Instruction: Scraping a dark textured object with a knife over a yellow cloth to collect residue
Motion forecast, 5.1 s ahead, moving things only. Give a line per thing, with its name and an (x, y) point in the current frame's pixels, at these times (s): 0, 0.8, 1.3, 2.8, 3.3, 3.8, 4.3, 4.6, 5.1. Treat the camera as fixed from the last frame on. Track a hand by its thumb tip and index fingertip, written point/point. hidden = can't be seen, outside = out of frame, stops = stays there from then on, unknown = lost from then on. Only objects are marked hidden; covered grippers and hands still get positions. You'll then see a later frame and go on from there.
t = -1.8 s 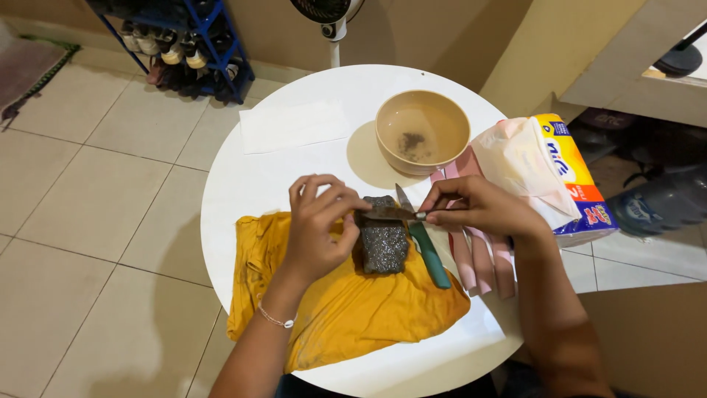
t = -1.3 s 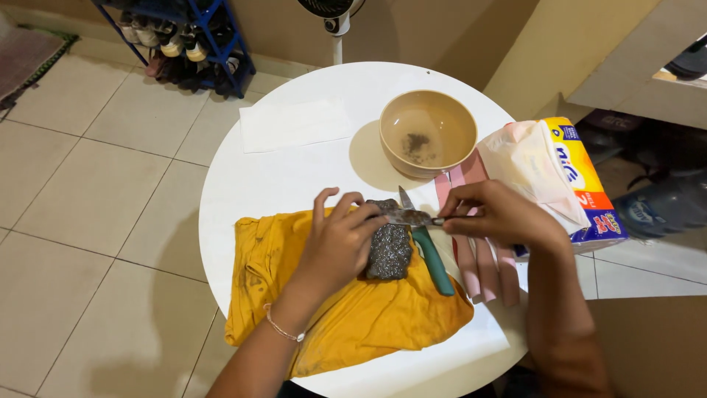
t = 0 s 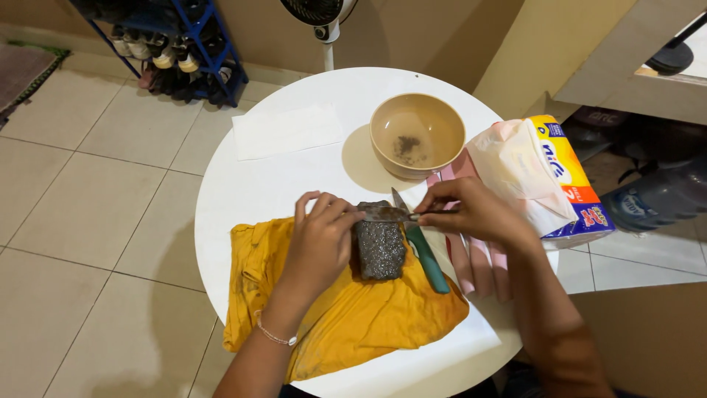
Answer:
left hand: (344, 223)/(363, 222) (355, 229)/(375, 223) (354, 230)/(375, 224) (351, 230)/(371, 222) (349, 232)/(371, 224) (326, 217)/(356, 197) (346, 235)/(370, 215) (339, 229)/(357, 211) (337, 229)/(358, 210)
right hand: (421, 224)/(420, 216) (434, 223)/(431, 216) (435, 224)/(432, 217) (429, 225)/(425, 217) (430, 227)/(425, 219) (419, 228)/(415, 212) (428, 219)/(425, 222) (417, 216)/(414, 217) (419, 216)/(415, 217)

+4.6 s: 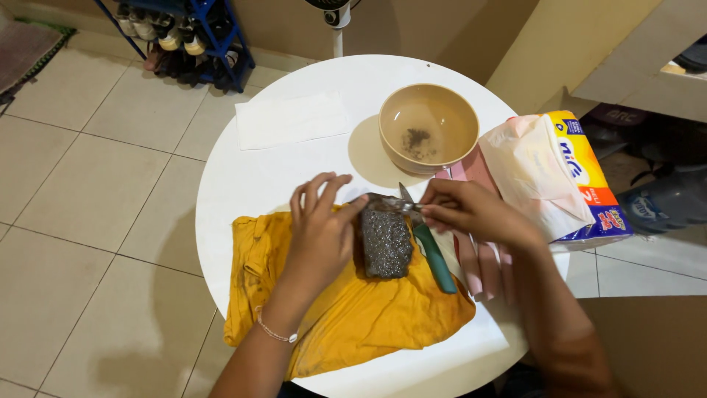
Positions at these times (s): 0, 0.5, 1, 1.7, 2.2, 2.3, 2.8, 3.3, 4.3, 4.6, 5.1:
black-handled knife: (414, 207) (415, 206) (413, 209) (418, 209) (413, 209) (423, 210) (428, 210) (433, 209) (428, 210) (408, 206) (408, 206)
left hand: (345, 222)/(364, 204) (342, 222)/(365, 204) (340, 220)/(364, 205) (344, 220)/(369, 208) (338, 218)/(364, 206) (346, 222)/(375, 211) (343, 223)/(379, 213) (342, 223)/(384, 212) (339, 222)/(380, 209) (326, 211)/(361, 195) (349, 223)/(370, 213)
right hand: (425, 212)/(423, 212) (428, 212)/(424, 213) (424, 215)/(422, 215) (430, 215)/(429, 216) (425, 215)/(422, 216) (436, 218)/(434, 218) (443, 216)/(440, 216) (447, 215)/(443, 213) (443, 215)/(438, 215) (417, 217)/(417, 210) (418, 222)/(418, 203)

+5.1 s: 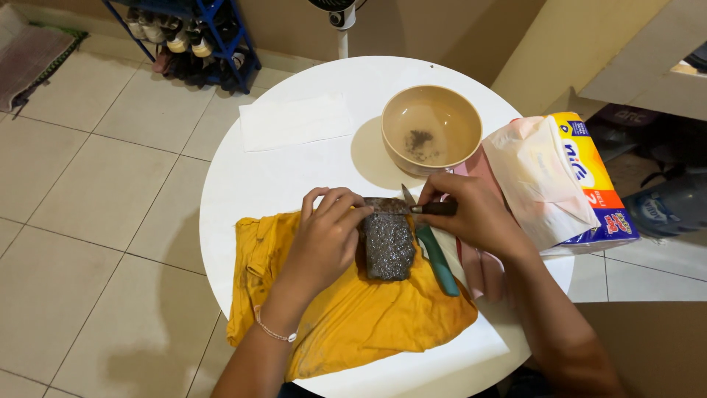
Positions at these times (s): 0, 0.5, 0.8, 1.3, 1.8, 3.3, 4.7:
black-handled knife: (410, 208) (425, 216) (414, 213) (418, 208) (422, 210) (432, 202) (434, 202)
left hand: (351, 225)/(372, 215) (364, 233)/(386, 224) (358, 230)/(380, 219) (362, 229)/(386, 212) (372, 233)/(388, 215) (366, 234)/(398, 213) (380, 237)/(403, 215)
right hand: (420, 224)/(420, 205) (439, 232)/(440, 216) (424, 229)/(426, 213) (428, 223)/(430, 206) (429, 224)/(432, 207) (442, 218)/(442, 203) (446, 216)/(446, 202)

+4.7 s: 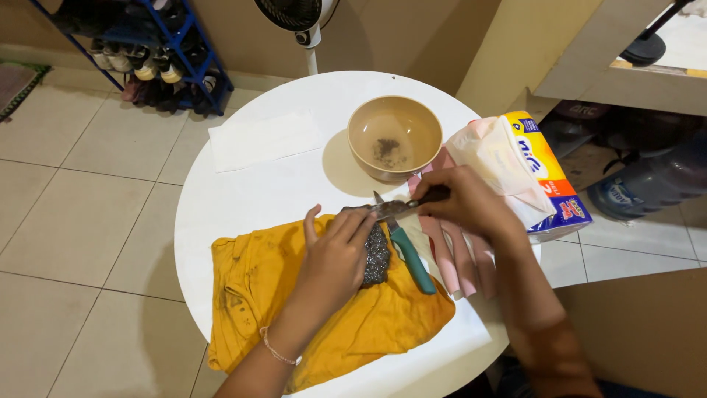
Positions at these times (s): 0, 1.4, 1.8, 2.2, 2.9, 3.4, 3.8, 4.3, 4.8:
black-handled knife: (405, 206) (398, 212) (394, 214) (404, 206) (400, 207) (397, 208) (388, 214) (394, 217) (384, 215)
left hand: (356, 244)/(376, 221) (375, 241)/(369, 225) (373, 241)/(366, 229) (382, 246)/(373, 222) (379, 241)/(370, 221) (374, 239)/(367, 222) (363, 237)/(356, 226) (372, 243)/(361, 233) (329, 222)/(342, 206)
right hand: (418, 218)/(418, 204) (411, 223)/(407, 209) (408, 225)/(402, 212) (419, 215)/(413, 202) (415, 219)/(409, 207) (412, 219)/(406, 207) (402, 224)/(398, 212) (407, 230)/(404, 216) (399, 217)/(392, 221)

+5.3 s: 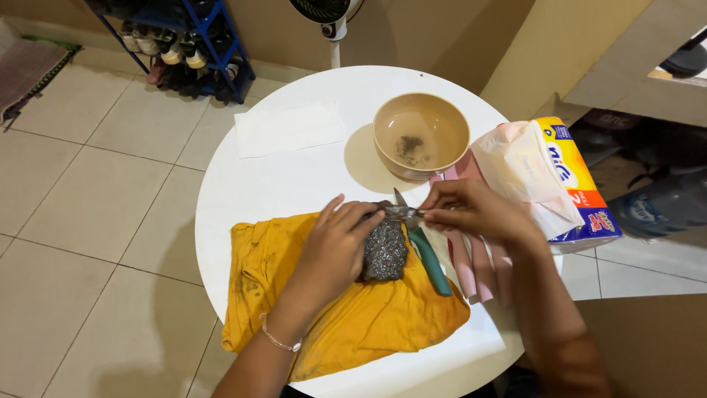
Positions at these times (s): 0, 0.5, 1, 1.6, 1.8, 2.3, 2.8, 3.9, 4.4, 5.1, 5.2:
left hand: (358, 235)/(384, 218) (354, 236)/(376, 214) (357, 236)/(376, 214) (362, 241)/(388, 218) (357, 240)/(375, 215) (359, 242)/(378, 214) (362, 243)/(381, 215) (360, 240)/(377, 221) (402, 263)/(386, 217) (410, 271)/(388, 217) (409, 270)/(389, 217)
right hand: (426, 218)/(424, 214) (415, 219)/(414, 212) (418, 220)/(416, 210) (430, 222)/(427, 211) (415, 222)/(413, 211) (421, 220)/(417, 210) (422, 220)/(419, 211) (419, 230)/(421, 212) (424, 228)/(439, 222) stops

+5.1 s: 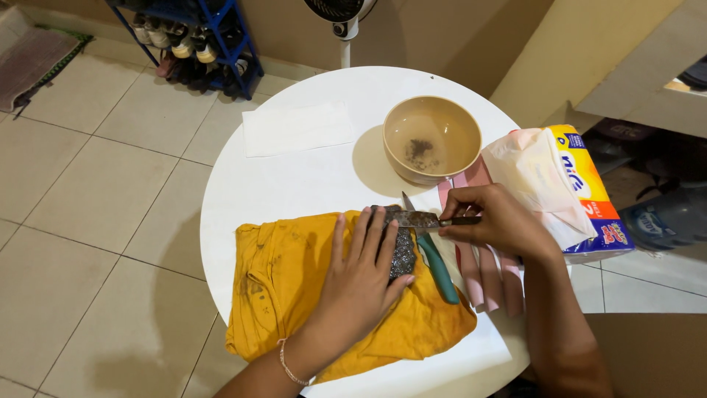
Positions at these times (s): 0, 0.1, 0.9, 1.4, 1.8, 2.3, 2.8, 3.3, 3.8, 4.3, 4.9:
left hand: (416, 277)/(396, 221) (415, 276)/(397, 222) (371, 227)/(363, 217) (382, 234)/(377, 233) (382, 235)/(377, 236) (367, 226)/(365, 229) (333, 210)/(343, 207) (343, 212)/(349, 208) (333, 213)/(348, 211) (348, 235)/(371, 223) (353, 243)/(377, 225)
right hand: (439, 233)/(451, 229) (439, 234)/(452, 228) (445, 228)/(449, 217) (436, 222)/(445, 219) (431, 214)/(443, 215) (428, 224)/(435, 213) (431, 222)/(436, 210) (430, 227)/(433, 214) (436, 218)/(428, 218) (438, 221)/(432, 220) (442, 223)/(439, 223)

